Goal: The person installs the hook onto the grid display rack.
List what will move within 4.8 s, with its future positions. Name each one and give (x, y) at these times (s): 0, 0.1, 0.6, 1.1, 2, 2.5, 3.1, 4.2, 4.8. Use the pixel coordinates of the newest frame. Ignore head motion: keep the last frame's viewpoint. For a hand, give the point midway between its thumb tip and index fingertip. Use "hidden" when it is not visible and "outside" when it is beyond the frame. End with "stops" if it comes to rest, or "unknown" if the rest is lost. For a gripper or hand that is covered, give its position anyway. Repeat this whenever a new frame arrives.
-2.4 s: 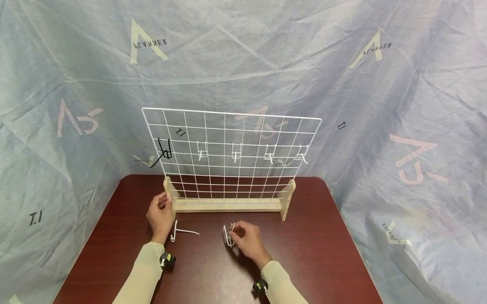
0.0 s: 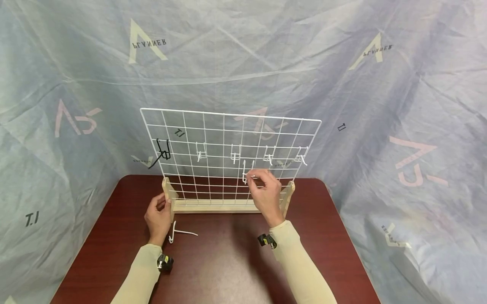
right hand: (248, 175) (248, 176) (247, 182) (245, 186) (245, 192) (247, 197) (232, 210) (196, 226) (185, 233)

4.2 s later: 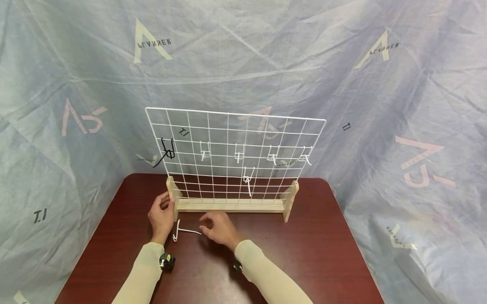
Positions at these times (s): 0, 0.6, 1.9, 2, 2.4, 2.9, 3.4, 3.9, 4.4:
white wire hook: (181, 231) (180, 231) (188, 230) (188, 230) (190, 230) (194, 231) (195, 226) (200, 219) (207, 208)
right hand: (200, 225) (189, 231) (198, 233) (198, 232) (198, 229) (199, 227) (199, 222) (205, 214) (209, 205)

